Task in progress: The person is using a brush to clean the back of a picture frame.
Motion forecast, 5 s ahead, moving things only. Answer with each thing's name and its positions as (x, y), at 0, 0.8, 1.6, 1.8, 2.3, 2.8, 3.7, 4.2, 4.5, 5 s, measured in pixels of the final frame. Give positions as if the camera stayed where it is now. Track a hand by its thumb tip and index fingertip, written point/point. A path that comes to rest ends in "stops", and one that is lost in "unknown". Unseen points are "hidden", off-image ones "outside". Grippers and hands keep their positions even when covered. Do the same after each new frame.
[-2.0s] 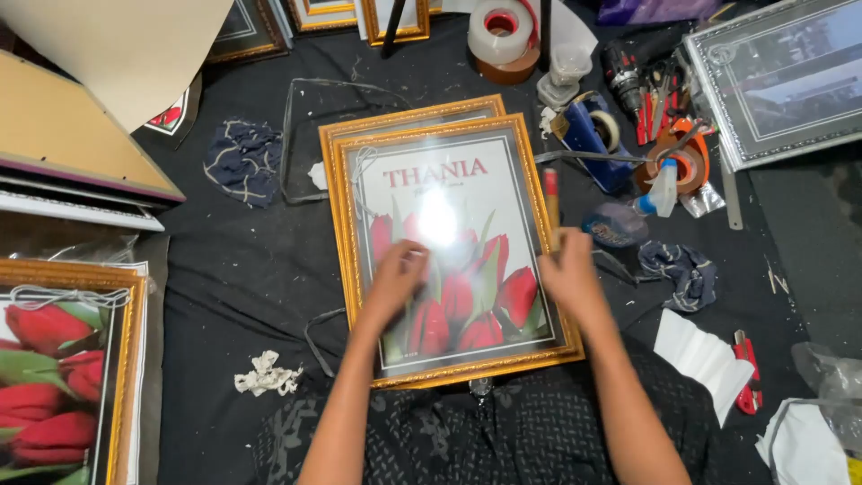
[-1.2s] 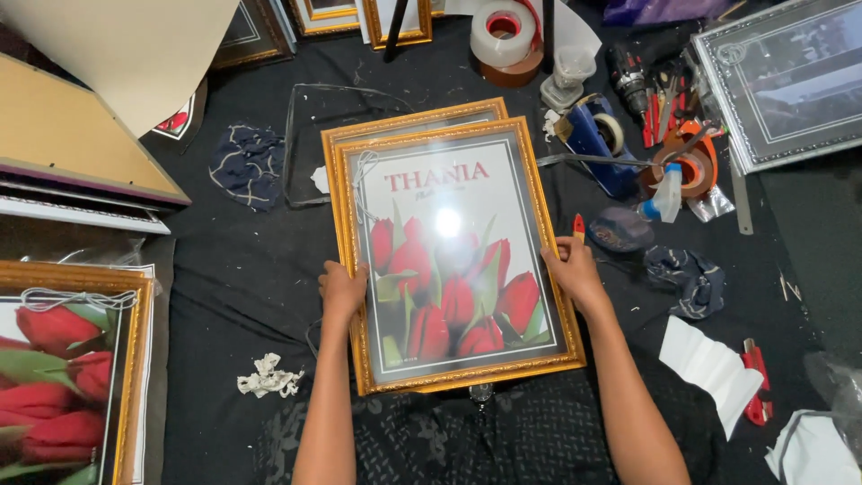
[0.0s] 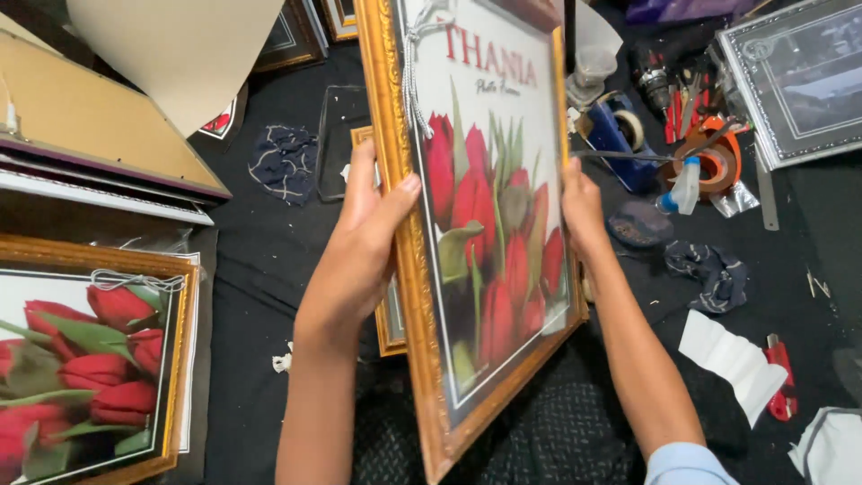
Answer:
gold picture frame with tulip print and beige back: (485, 216) (565, 234) (486, 235) (479, 234) (474, 229) (468, 227) (462, 227) (462, 226) (460, 224) (461, 218)
paintbrush with red-tipped wooden handle: (600, 235) (600, 235) (600, 235) (600, 235) (600, 235) (597, 248) (595, 306) (496, 330) (614, 256) (451, 307)
left hand: (406, 176)/(400, 130) (427, 201)/(428, 212) (373, 229)/(378, 232) (379, 256)/(378, 248) (387, 257)/(376, 235) (428, 260)/(394, 238) (418, 277)/(385, 239) stops
right hand: (571, 157)/(551, 173) (611, 194)/(543, 213) (585, 231)/(584, 227) (566, 229)/(568, 228) (559, 229)/(568, 238) (585, 243)/(606, 239) (588, 305)/(585, 302) (499, 320)/(498, 324) (611, 253)/(610, 253) (443, 306)/(442, 310)

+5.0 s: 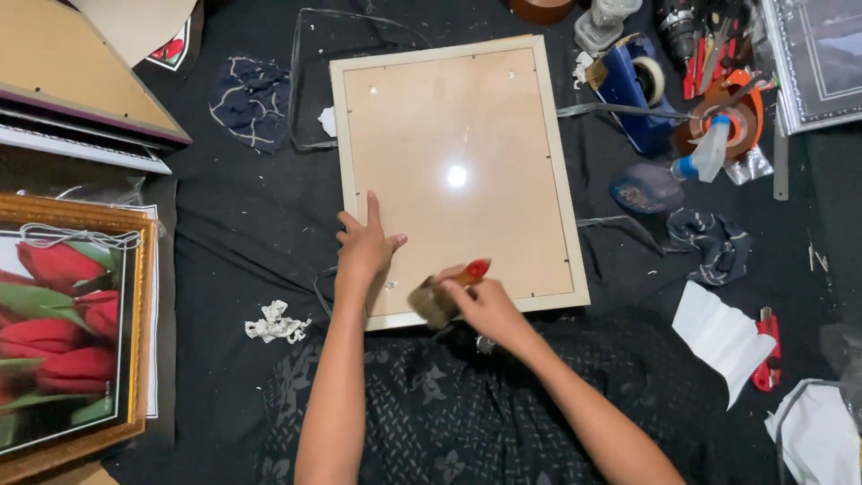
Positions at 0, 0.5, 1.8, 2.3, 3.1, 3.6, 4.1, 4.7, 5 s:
paintbrush with red-tipped wooden handle: (448, 288) (555, 225) (479, 247) (488, 233) (573, 197) (450, 269) (519, 213) (561, 201) (545, 207)
left hand: (406, 237)/(369, 197) (406, 237)/(369, 198) (406, 237)/(370, 198) (407, 238)/(371, 199) (406, 238)/(370, 199) (387, 229)/(368, 196) (383, 227)/(348, 198) stops
right hand: (436, 279)/(434, 282) (545, 219)/(542, 216) (465, 238)/(464, 243) (479, 249)/(471, 241) (563, 201)/(561, 194) (432, 265)/(429, 270) (511, 216)/(503, 213) (564, 192)/(559, 189) (549, 215)/(541, 203)

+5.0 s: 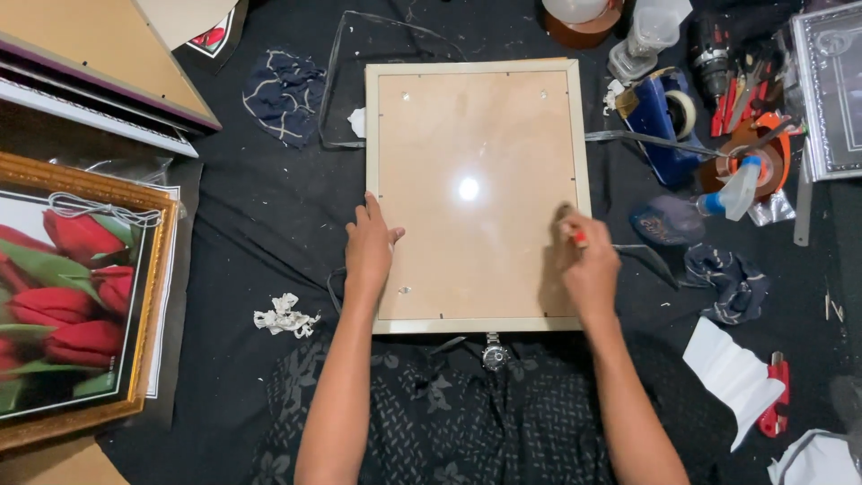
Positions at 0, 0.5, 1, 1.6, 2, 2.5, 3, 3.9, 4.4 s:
paintbrush with red-tipped wooden handle: (571, 228) (519, 248) (499, 270) (629, 229) (603, 298) (560, 303) (564, 281) (386, 328) (566, 247)
left hand: (402, 230)/(368, 198) (402, 230)/(368, 198) (403, 230)/(370, 200) (402, 231)/(370, 201) (401, 231)/(370, 200) (402, 230)/(371, 201) (398, 232)/(373, 204) (390, 221)/(372, 213) (383, 222)/(371, 216)
right hand: (569, 236)/(562, 224) (509, 236)/(511, 239) (508, 296)/(490, 280) (624, 223)/(618, 218) (590, 313)/(585, 313) (543, 312)/(547, 314) (553, 280)/(549, 278) (366, 335)/(361, 331) (565, 241)/(563, 236)

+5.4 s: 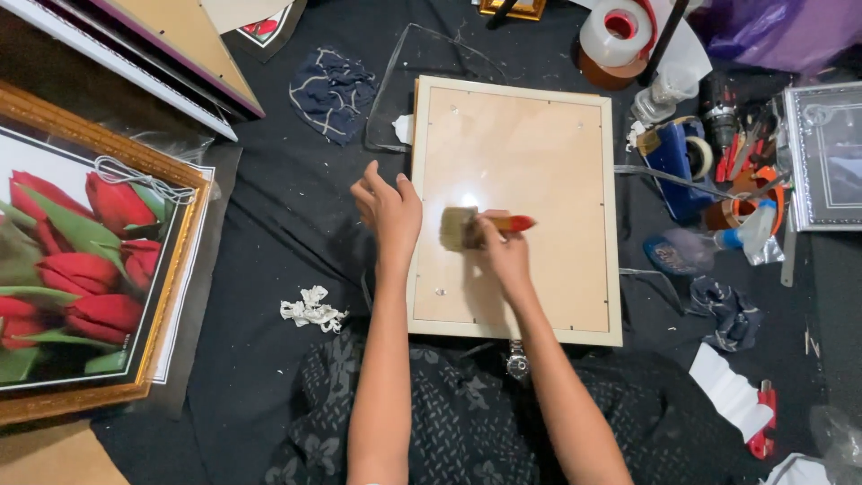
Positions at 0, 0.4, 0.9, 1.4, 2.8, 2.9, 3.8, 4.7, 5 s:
paintbrush with red-tipped wooden handle: (485, 226) (670, 256) (446, 213) (560, 223) (620, 213) (641, 213) (533, 179) (455, 197) (516, 206)
left hand: (399, 179)/(377, 167) (409, 183)/(392, 170) (397, 178)/(383, 164) (427, 194)/(408, 184) (443, 243)/(407, 218) (443, 243)/(407, 218) (445, 243)/(406, 217) (431, 240)/(408, 218) (462, 241)/(409, 217)
right hand: (479, 218)/(483, 216) (675, 244)/(672, 243) (436, 217)/(436, 220) (561, 212)/(557, 209) (617, 204)/(615, 199) (637, 203)/(634, 199) (528, 163)/(532, 166) (449, 212)/(447, 197) (515, 196)/(509, 194)

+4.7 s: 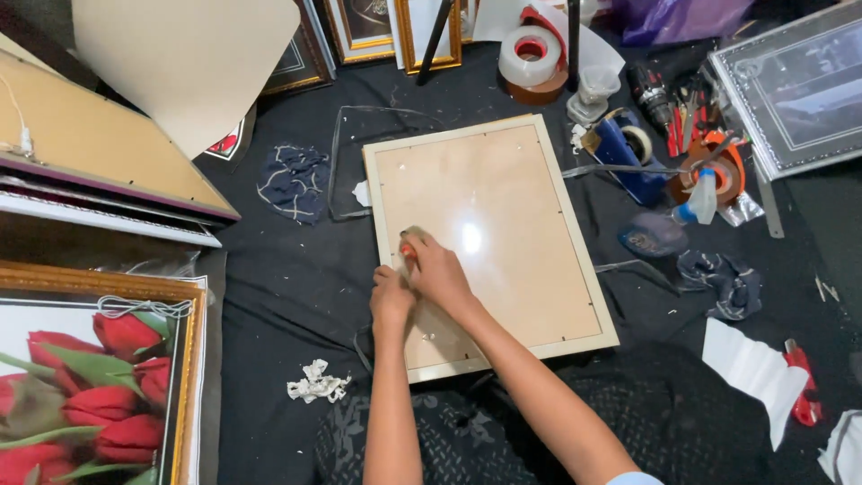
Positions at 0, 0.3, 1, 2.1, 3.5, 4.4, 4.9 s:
paintbrush with red-tipped wooden handle: (409, 244) (468, 235) (470, 234) (531, 198) (502, 195) (582, 161) (367, 196)
left hand: (405, 287)/(379, 272) (430, 281)/(379, 271) (430, 281)/(378, 273) (436, 281)/(377, 273) stops
right hand: (408, 259)/(402, 245) (463, 227)/(460, 226) (473, 253)/(462, 233) (534, 208)/(525, 196) (500, 205)/(498, 198) (583, 152)/(582, 151) (362, 202)/(359, 201)

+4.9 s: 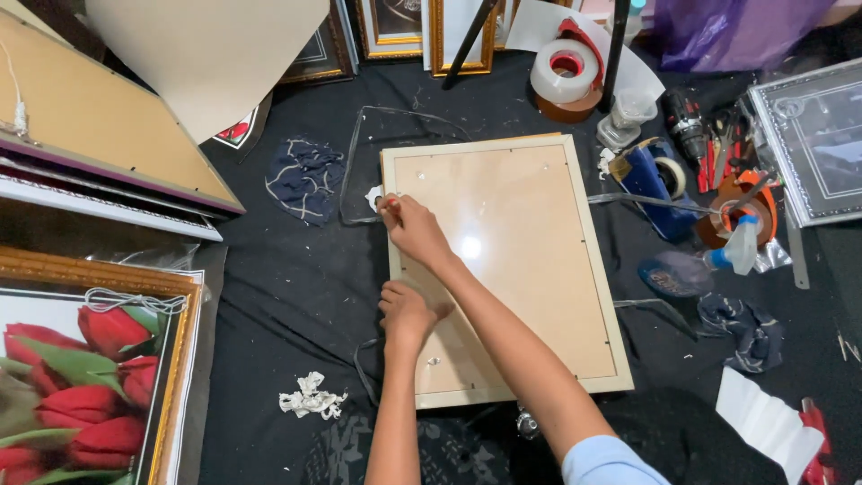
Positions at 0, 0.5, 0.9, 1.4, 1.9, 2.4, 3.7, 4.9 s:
gold picture frame with tulip print and beige back: (498, 267) (498, 267) (505, 268) (505, 268) (499, 268) (490, 269) (509, 270) (514, 281)
paintbrush with red-tipped wooden handle: (387, 206) (578, 194) (488, 289) (429, 270) (451, 273) (455, 279) (422, 277) (467, 285)
left hand: (455, 305)/(388, 285) (455, 297)/(392, 267) (495, 311)/(492, 261) (439, 267)/(416, 235) (464, 264)/(456, 242) (470, 271)/(456, 248) (431, 267)/(424, 249) (471, 251)/(466, 267)
right hand: (381, 212)/(378, 210) (573, 200)/(568, 197) (484, 317)/(480, 277) (535, 287)/(547, 260) (575, 266)/(604, 279) (565, 269)/(599, 266) (571, 284)/(618, 267) (544, 285)/(560, 255)

